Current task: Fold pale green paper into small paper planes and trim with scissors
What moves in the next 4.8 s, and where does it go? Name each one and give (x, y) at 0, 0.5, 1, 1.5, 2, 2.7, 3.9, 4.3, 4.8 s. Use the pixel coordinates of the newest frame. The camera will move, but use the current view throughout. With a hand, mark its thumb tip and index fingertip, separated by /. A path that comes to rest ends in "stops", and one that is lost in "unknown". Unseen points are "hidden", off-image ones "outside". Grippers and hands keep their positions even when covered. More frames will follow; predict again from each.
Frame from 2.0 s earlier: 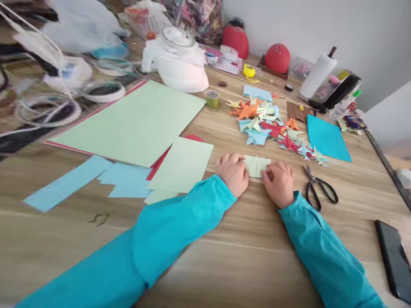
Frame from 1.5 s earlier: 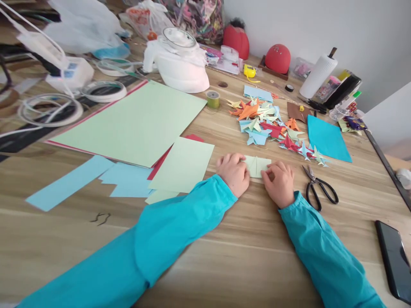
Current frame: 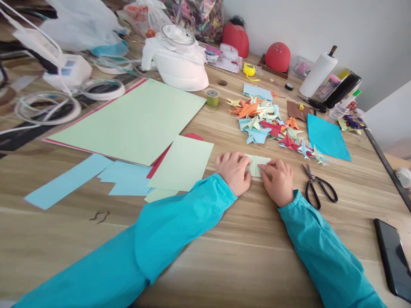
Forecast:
left hand: (247, 173)/(250, 166) (248, 173)/(256, 163) (247, 174)/(257, 164) (247, 172)/(256, 163) (251, 173)/(256, 163) (245, 172)/(255, 165) (254, 172)/(254, 170) (258, 175)/(256, 179) (256, 176)/(256, 180)
right hand: (263, 170)/(259, 167) (263, 171)/(259, 167) (262, 171)/(259, 168) (256, 174)/(260, 167) (262, 176)/(260, 167) (267, 176)/(259, 166) (263, 175)/(256, 172) (264, 179)/(257, 179) (263, 178)/(256, 177)

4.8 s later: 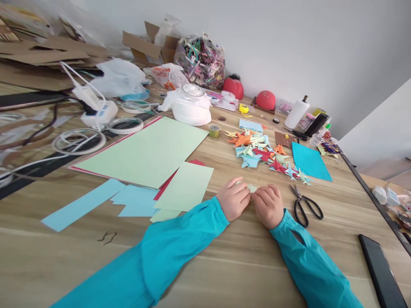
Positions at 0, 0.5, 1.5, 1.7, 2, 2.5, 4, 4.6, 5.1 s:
left hand: (250, 195)/(250, 199) (248, 192)/(252, 194) (248, 194)/(251, 195) (242, 188)/(248, 189) (248, 193)/(252, 191) (245, 190)/(251, 191) (249, 195)/(251, 197) (248, 194)/(251, 196) (250, 195)/(253, 195)

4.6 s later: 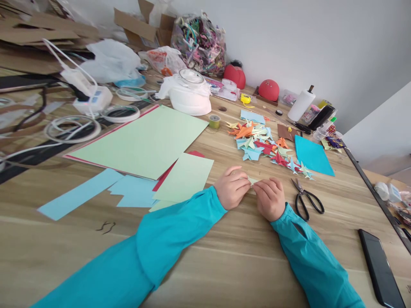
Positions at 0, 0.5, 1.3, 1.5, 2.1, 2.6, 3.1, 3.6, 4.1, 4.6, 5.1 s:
small pale green folded paper: (253, 182) (254, 181) (254, 183) (254, 183) (254, 183) (253, 182) (257, 193) (257, 187) (252, 177) (252, 180) (252, 181)
left hand: (249, 188)/(252, 189) (251, 189)/(255, 188) (253, 190)/(253, 192) (251, 189)/(252, 191) (249, 186)/(251, 185) (248, 185)/(252, 187) (254, 198)/(258, 198) (247, 182)/(251, 182) (247, 175)/(242, 173) (249, 178)/(245, 174) (250, 179)/(246, 179)
right hand: (259, 191)/(251, 188) (257, 191)/(253, 190) (257, 192)/(251, 192) (257, 192)/(251, 191) (261, 190)/(255, 189) (259, 188)/(256, 186) (259, 191)/(253, 186) (264, 187)/(260, 185) (265, 180)/(262, 176) (261, 181)/(261, 182) (260, 182)/(259, 182)

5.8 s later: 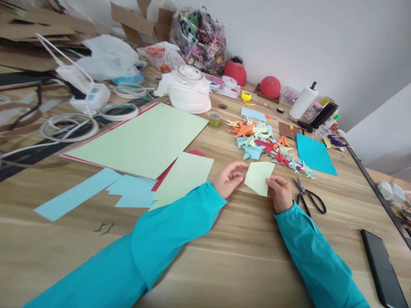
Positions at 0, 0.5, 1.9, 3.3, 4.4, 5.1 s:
small pale green folded paper: (259, 177) (259, 175) (254, 190) (255, 186) (256, 200) (254, 198)
left hand: (247, 179)/(248, 166) (249, 179)/(249, 176) (252, 182)/(249, 186) (254, 185)/(253, 182) (257, 190)/(253, 192) (261, 196)/(247, 198)
right hand: (267, 180)/(267, 179) (264, 181)/(265, 182) (255, 188)/(256, 187) (257, 187)/(257, 187) (256, 187)/(253, 192) (258, 186)/(256, 192)

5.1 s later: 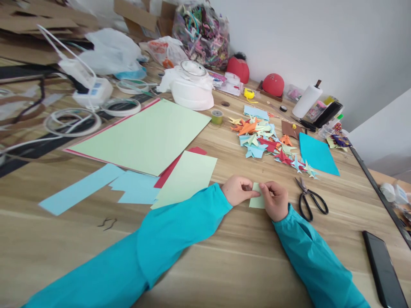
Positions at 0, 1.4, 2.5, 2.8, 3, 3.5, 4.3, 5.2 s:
small pale green folded paper: (257, 197) (260, 197) (260, 185) stops
left hand: (264, 195)/(249, 196) (261, 197)/(252, 199) (257, 182)/(255, 183) (256, 181)/(254, 180) (255, 180)/(254, 180) (258, 183)/(254, 182) (256, 184)/(252, 184) (256, 183)/(250, 184)
right hand: (261, 185)/(259, 191) (260, 183)/(264, 192) (264, 181)/(266, 183) stops

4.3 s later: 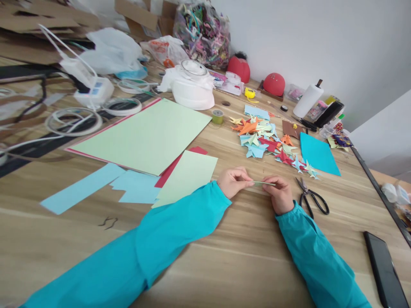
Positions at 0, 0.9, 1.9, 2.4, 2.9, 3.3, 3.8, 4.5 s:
small pale green folded paper: (261, 182) (261, 183) (262, 183) (259, 185) (259, 178) (261, 179) (259, 182) (253, 190)
left hand: (257, 184)/(253, 184) (257, 183)/(250, 184) (259, 192)/(259, 176) (258, 196)/(266, 180) (259, 188)/(261, 171) (255, 178)/(259, 171) (250, 179)/(249, 185) (254, 182)/(254, 181)
right hand: (262, 186)/(266, 184) (263, 186)/(267, 184) (267, 179)/(269, 171) (262, 183)/(263, 171) (267, 180)/(265, 168) (267, 180)/(264, 174) (271, 177)/(266, 176) (263, 186)/(258, 187)

